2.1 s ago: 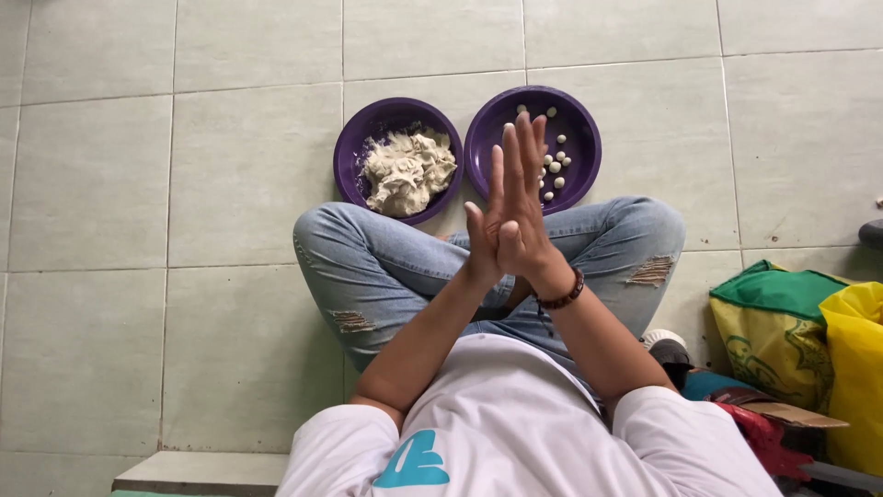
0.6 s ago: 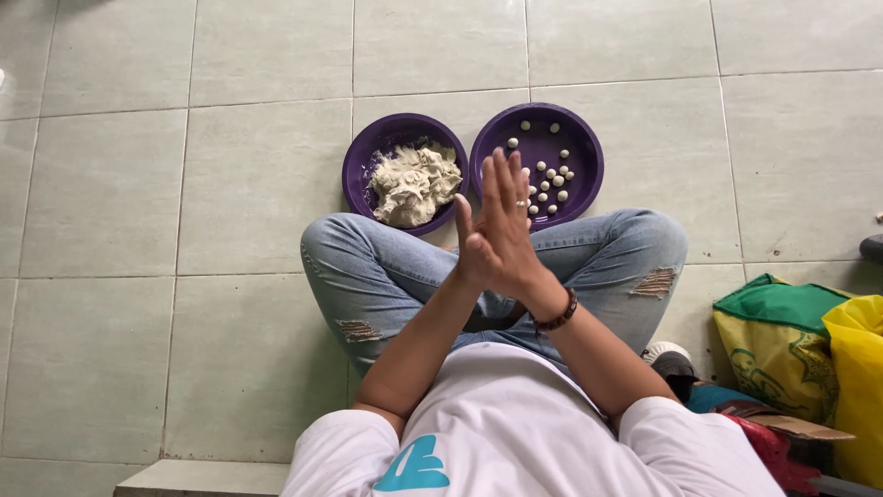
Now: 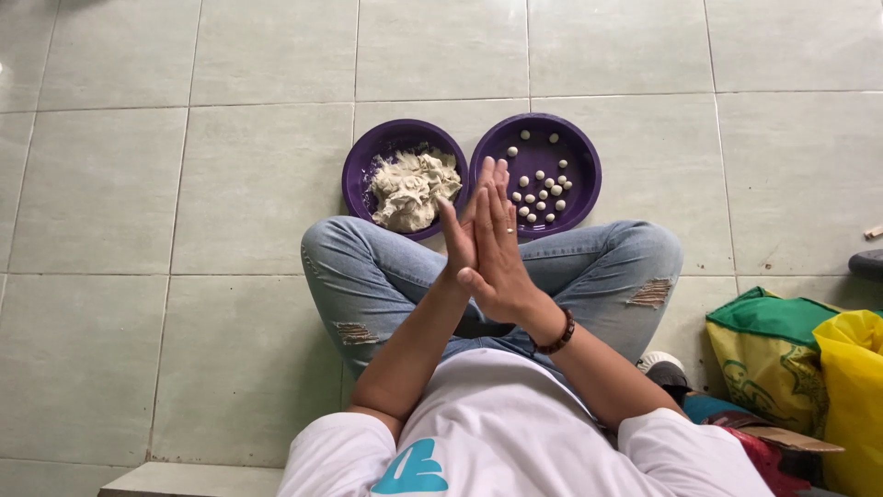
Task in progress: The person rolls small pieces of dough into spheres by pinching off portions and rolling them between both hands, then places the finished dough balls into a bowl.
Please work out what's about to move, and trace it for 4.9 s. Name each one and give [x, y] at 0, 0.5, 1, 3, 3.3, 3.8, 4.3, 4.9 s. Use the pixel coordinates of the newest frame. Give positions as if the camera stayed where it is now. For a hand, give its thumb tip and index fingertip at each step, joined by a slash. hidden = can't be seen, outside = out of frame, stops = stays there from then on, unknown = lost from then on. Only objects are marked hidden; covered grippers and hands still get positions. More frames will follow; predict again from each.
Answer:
left hand: [434, 213]/[489, 162] [453, 206]/[503, 166] [443, 207]/[493, 162] [454, 219]/[511, 167] [454, 234]/[498, 172] [460, 231]/[509, 183] [460, 225]/[505, 179] [464, 229]/[488, 181]

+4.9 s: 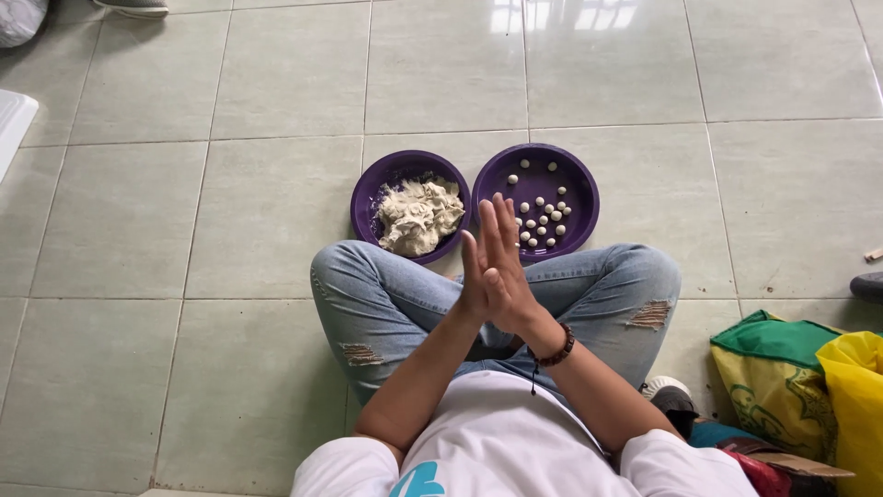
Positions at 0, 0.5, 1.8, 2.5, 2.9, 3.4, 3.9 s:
left hand: [463, 248]/[486, 203] [465, 238]/[501, 192] [457, 253]/[483, 188] [478, 265]/[499, 194] [439, 244]/[480, 205] [432, 254]/[471, 192] [480, 277]/[482, 190]

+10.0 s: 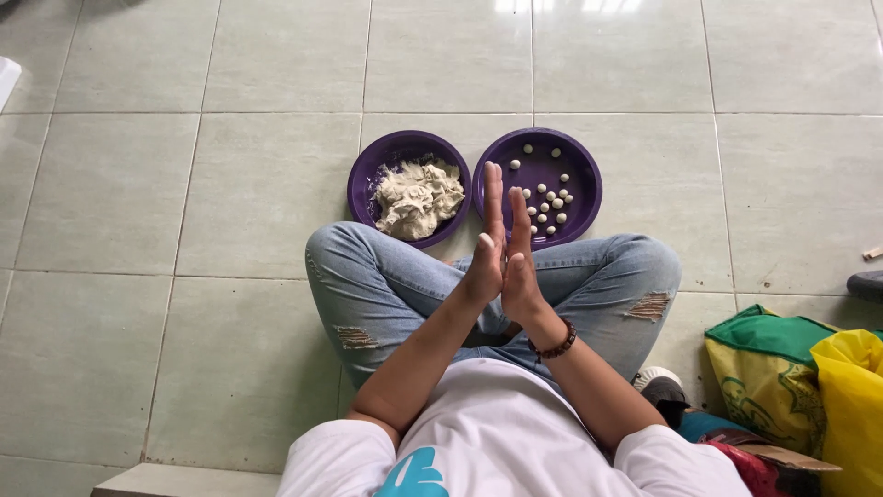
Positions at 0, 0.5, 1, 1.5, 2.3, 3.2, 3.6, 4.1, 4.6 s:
left hand: [506, 232]/[502, 170] [502, 236]/[508, 173] [499, 245]/[505, 173] [480, 245]/[499, 166] [505, 230]/[499, 168] [490, 232]/[498, 165] [511, 241]/[501, 171] [502, 248]/[504, 174] [495, 236]/[498, 169]

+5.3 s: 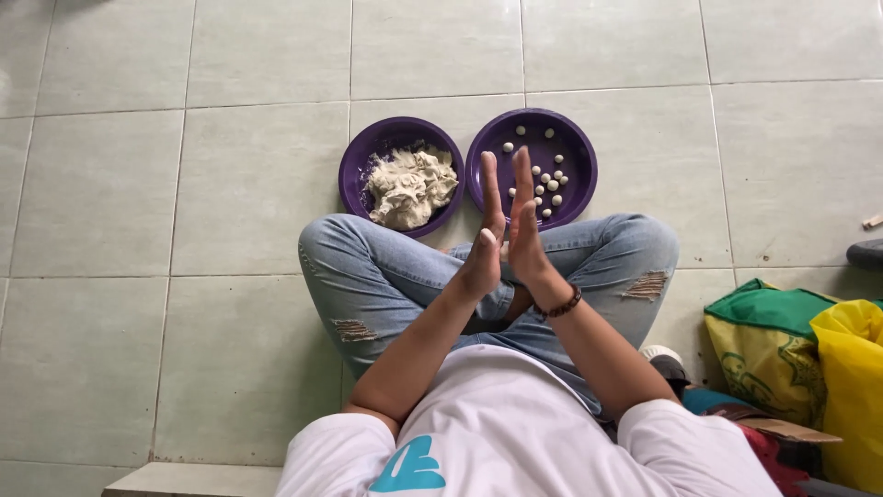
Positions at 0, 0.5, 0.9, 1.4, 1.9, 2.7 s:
left hand: [486, 230]/[489, 160] [491, 217]/[490, 159] [486, 219]/[488, 160] [487, 225]/[483, 160] [491, 231]/[490, 155] [467, 198]/[480, 156]
right hand: [524, 216]/[525, 151] [522, 223]/[523, 158] [522, 217]/[524, 152] [524, 195]/[527, 132] [511, 224]/[515, 157] [504, 255]/[510, 164]

